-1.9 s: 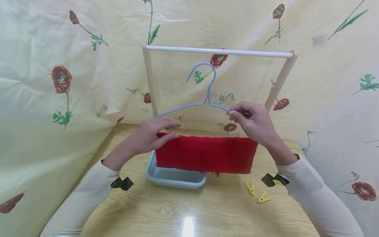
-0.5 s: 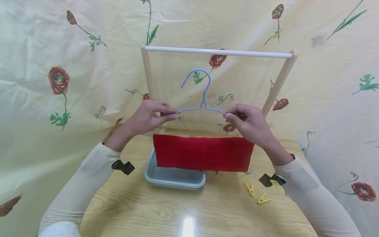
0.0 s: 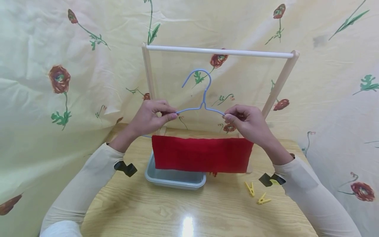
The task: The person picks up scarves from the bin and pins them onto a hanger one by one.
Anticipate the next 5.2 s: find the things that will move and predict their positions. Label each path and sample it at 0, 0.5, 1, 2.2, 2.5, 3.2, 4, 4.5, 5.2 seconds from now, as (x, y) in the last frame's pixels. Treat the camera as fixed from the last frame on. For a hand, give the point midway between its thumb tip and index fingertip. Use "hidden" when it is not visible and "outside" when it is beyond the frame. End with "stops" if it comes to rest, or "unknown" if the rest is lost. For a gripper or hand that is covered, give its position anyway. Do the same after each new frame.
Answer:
blue wire hanger: (203, 107) (203, 107) (201, 105) stops
yellow clothespin: (263, 199) (263, 199) (263, 199) (263, 199) (263, 199) (263, 199) (263, 199) (261, 192) (257, 169)
left hand: (183, 117) (184, 116) (180, 114) (177, 109) stops
right hand: (230, 118) (231, 120) (248, 118) (273, 176) (271, 188) (269, 197) (270, 200) (271, 193) (269, 171)

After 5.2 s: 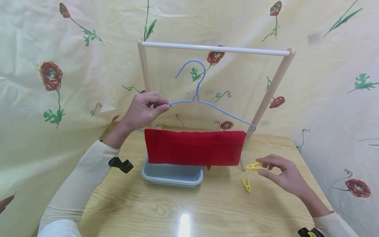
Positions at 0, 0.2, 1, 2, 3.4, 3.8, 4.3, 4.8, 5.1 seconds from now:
red scarf: (195, 148) (195, 148) (192, 145) (192, 148) (198, 142) (199, 141) (199, 141) (199, 142) (199, 144)
yellow clothespin: (254, 167) (252, 161) (235, 142) (192, 124) (154, 128) (152, 129) (152, 131) (151, 128) (151, 127)
right hand: (265, 168) (262, 161) (247, 141) (200, 123) (159, 123) (158, 122) (157, 124) (155, 127) (154, 128)

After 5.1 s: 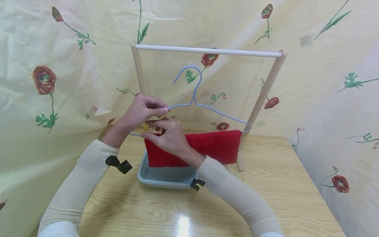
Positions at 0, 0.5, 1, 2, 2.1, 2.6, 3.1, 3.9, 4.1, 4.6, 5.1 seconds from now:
blue wire hanger: (194, 103) (192, 102) (187, 102) (182, 100) (183, 100) (185, 102) stops
red scarf: (195, 145) (196, 145) (181, 155) (185, 146) (186, 147) (187, 149) stops
yellow clothespin: (146, 129) (145, 130) (142, 130) (138, 128) stops
yellow clothespin: hidden (244, 185) (244, 185) (244, 185) (244, 185) (244, 185) (244, 186) (242, 182) (243, 182) (248, 174) (252, 165)
left hand: (174, 111) (171, 110) (168, 109) (163, 108) (164, 108) (165, 109) stops
right hand: (150, 130) (153, 131) (175, 137) (242, 156) (245, 160) (251, 172) (249, 181) (244, 183) (245, 182) (250, 175) (259, 166)

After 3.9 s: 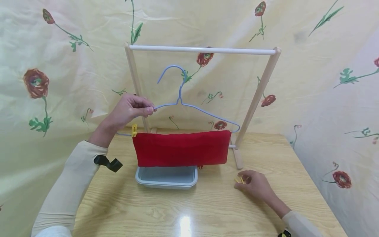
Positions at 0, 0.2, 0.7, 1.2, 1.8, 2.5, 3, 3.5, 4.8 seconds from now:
yellow clothespin: (240, 180) (241, 180) (245, 172) (249, 163) (249, 151) (244, 136) (239, 133) (233, 133) (226, 135)
right hand: (243, 181) (244, 180) (248, 173) (256, 164) (258, 152) (256, 137) (251, 133) (246, 131) (238, 136)

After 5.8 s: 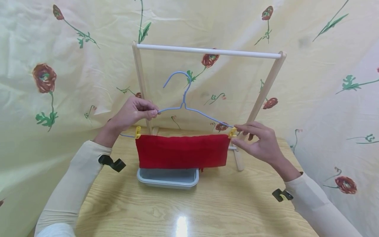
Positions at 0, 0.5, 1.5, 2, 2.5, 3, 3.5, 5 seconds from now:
blue wire hanger: (184, 107) (183, 107) (185, 108) (187, 109) (189, 108) (194, 107) (207, 103) (231, 77)
red scarf: (183, 152) (183, 152) (185, 152) (185, 153) (188, 152) (191, 151) (202, 150) (224, 131)
yellow clothespin: (139, 132) (138, 132) (140, 132) (142, 133) (144, 133) (147, 130) (158, 128) (180, 100)
yellow clothespin: (233, 133) (232, 134) (232, 138) (232, 139) hidden hidden hidden (275, 120)
left hand: (164, 114) (163, 114) (165, 115) (168, 116) (169, 115) (166, 109) (149, 100) (154, 106)
right hand: (241, 135) (243, 121) (212, 120) (213, 122) (214, 120) (219, 117) (232, 114) (257, 89)

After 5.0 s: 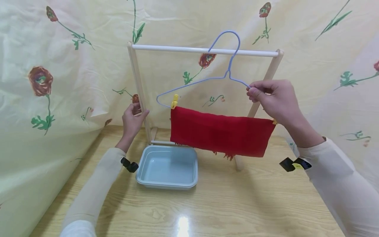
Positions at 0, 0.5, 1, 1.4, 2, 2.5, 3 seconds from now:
blue wire hanger: (227, 76) (225, 64) (221, 64) (220, 67) (214, 75) (212, 79) (211, 78)
red scarf: (220, 133) (218, 124) (215, 120) (214, 118) (210, 124) stops
yellow clothespin: (175, 101) (176, 87) (177, 82) (179, 83) (176, 90) stops
yellow clothespin: (275, 122) (272, 115) (262, 114) (258, 114) (251, 120) (247, 124) (246, 122)
right hand: (255, 89) (251, 79) (244, 79) (241, 80) (235, 88) (232, 92) (231, 94)

